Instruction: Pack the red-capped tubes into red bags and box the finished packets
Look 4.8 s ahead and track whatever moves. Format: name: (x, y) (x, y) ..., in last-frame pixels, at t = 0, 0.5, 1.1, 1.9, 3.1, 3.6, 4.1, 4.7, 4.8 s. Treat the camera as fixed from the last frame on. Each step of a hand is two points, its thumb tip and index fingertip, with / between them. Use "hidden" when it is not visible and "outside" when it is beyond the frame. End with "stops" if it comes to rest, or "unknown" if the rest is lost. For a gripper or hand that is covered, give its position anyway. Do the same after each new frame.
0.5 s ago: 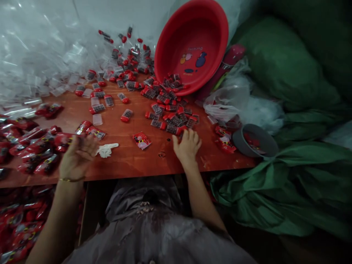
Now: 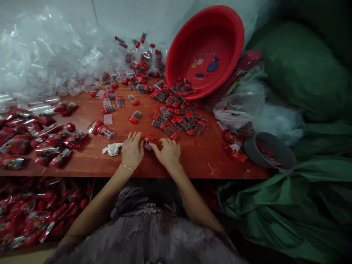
red printed bag: (150, 142) (150, 141) (149, 135) (150, 141) (155, 152) (155, 151) (154, 148) (142, 146) (126, 141)
red-capped tube: hidden hidden hidden (171, 148) (164, 166) (165, 161) (165, 158) hidden hidden
left hand: (143, 141)/(142, 133) (149, 143)/(146, 135) (149, 132)/(150, 137) (151, 145)/(150, 144) (155, 146)/(151, 151) (162, 153)/(158, 151) (162, 151)/(160, 153) (151, 149)/(150, 155) (134, 143)/(135, 147)
right hand: (151, 144)/(159, 143) (156, 137)/(157, 137) (152, 136)/(150, 139) (154, 147)/(151, 149) (171, 165)/(169, 165) (169, 161)/(167, 160) (163, 158)/(162, 157) (147, 152)/(154, 155) (150, 144)/(155, 139)

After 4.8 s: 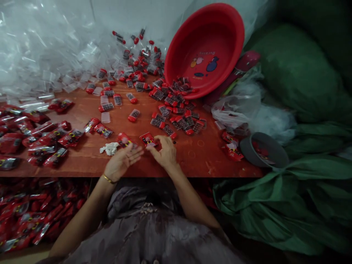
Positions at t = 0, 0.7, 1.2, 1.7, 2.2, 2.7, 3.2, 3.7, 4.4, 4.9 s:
red printed bag: (124, 140) (81, 141) stops
red printed bag: (149, 141) (147, 139) (148, 139) (148, 139) (147, 131) (156, 125) (148, 139) (149, 146) (150, 148) (153, 150)
red-capped tube: (170, 132) (170, 132) (170, 132) (170, 132) (170, 132) (170, 132) (170, 132) (175, 150) (176, 154) (166, 169)
left hand: (132, 142)/(134, 146) (149, 148)/(145, 137) (150, 148)/(145, 137) (149, 140)/(147, 134) (148, 132)/(148, 132) (143, 129)/(138, 121) (152, 141)/(150, 141) (153, 145)/(151, 148) (152, 147)/(148, 151) (155, 147)/(154, 153)
right hand: (149, 143)/(154, 138) (149, 140)/(156, 141) (152, 138)/(154, 140) (153, 139)/(152, 139) (153, 132)/(151, 137) (160, 129)/(158, 137) (154, 145)/(151, 153) (179, 146)/(169, 143) (177, 160)/(175, 151) (167, 174)/(165, 163)

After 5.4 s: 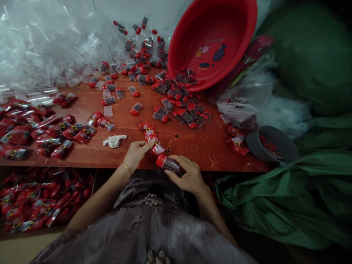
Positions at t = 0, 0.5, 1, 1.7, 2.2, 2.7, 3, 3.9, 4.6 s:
red printed bag: (155, 143) (155, 146) (152, 140) (152, 138) (116, 125) (81, 112) stops
red-capped tube: (168, 164) (168, 159) (166, 153) (160, 144) hidden hidden hidden hidden hidden
red printed bag: hidden hidden hidden (145, 125) (145, 125) (151, 130) (151, 128) hidden (153, 136)
left hand: (157, 140)/(157, 145) (159, 144)/(159, 146) (163, 149)/(161, 148) (159, 144)/(161, 145) (72, 118)/(88, 119) (153, 139)/(153, 132) (156, 137)/(154, 127) unknown
right hand: (167, 169)/(167, 158) (165, 165)/(166, 154) (162, 158)/(164, 149) (158, 149)/(161, 148) (186, 126)/(186, 120) (160, 126)/(169, 120) (167, 120)/(166, 126) (165, 138)/(162, 138) (157, 143)/(156, 150)

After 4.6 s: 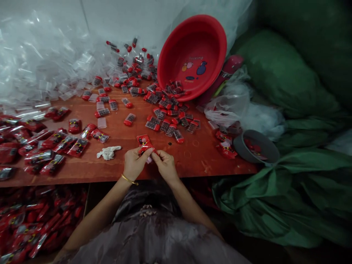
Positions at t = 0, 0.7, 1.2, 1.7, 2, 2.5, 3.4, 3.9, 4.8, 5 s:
red printed bag: (146, 147) (145, 144) (144, 151) (139, 156) (144, 157) (145, 156) (143, 147) (144, 151) hidden hidden
red-capped tube: (178, 136) (177, 132) (176, 142) (165, 159) (159, 171) (158, 170) (152, 159) hidden hidden hidden
left hand: (152, 149)/(152, 157) (148, 146)/(146, 148) (147, 148)/(144, 152) (145, 150)/(144, 154) (150, 155)/(150, 156) (154, 158)/(152, 157) (154, 153)/(155, 154) (154, 154)/(158, 156) (142, 149)/(141, 141) (142, 152)/(140, 143)
right hand: (152, 153)/(151, 160) (171, 140)/(165, 138) (183, 144)/(174, 139) (170, 159)/(165, 159) (163, 170)/(161, 172) (162, 168)/(159, 171) (157, 160)/(153, 161) (152, 162)/(154, 166) (146, 145)/(153, 145) (143, 142)/(150, 144)

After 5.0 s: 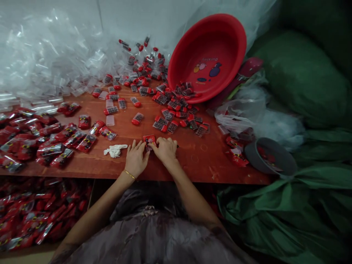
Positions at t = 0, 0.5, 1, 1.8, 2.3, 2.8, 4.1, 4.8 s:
red printed bag: (149, 141) (153, 139) (151, 139) (153, 145) (156, 148) (158, 147) (147, 144) (98, 142)
red-capped tube: (180, 133) (180, 133) (180, 133) (173, 148) (171, 164) (164, 159) hidden hidden
red-capped tube: (160, 126) (160, 126) (160, 126) (160, 126) (160, 126) (160, 126) (160, 126) (167, 147)
left hand: (148, 152)/(147, 142) (153, 142)/(150, 136) (155, 138)/(155, 142) (155, 141)/(150, 146) (158, 143)/(153, 149) (162, 149)/(158, 149) (155, 150)/(154, 155) (151, 146)/(150, 138)
right hand: (150, 142)/(157, 145) (155, 140)/(156, 142) (157, 138)/(157, 148) (170, 150)/(178, 150) (171, 165)/(170, 164) (167, 159)/(165, 160) (152, 154)/(156, 156) (172, 151)/(167, 145)

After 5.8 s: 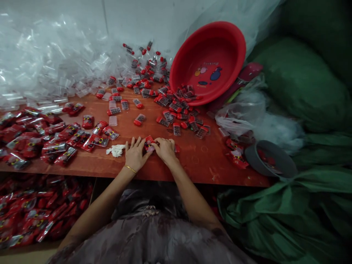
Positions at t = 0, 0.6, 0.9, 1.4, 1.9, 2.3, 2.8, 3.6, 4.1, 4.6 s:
red printed bag: (150, 144) (150, 140) (150, 141) (150, 142) (153, 145) (155, 147) (157, 152) (156, 145) (149, 142) (155, 142)
red-capped tube: (177, 148) (177, 148) (177, 148) (170, 151) (175, 152) (177, 162) (167, 161) (169, 157) (165, 154) (164, 152)
left hand: (151, 151)/(147, 139) (151, 141)/(152, 144) (153, 143)/(151, 147) (153, 142)/(148, 144) (155, 144)/(151, 148) (157, 144)/(153, 149) (160, 148)/(156, 152) (166, 152)/(165, 154) (161, 145)/(163, 149) (164, 148)/(166, 154)
right hand: (152, 143)/(154, 143) (154, 142)/(151, 144) (153, 145)/(153, 152) (165, 150)/(168, 147) (172, 154)/(177, 147) (173, 165)/(171, 164) (166, 164)/(165, 167) (166, 157)/(164, 156) (164, 157)/(162, 156) (166, 157)/(161, 158)

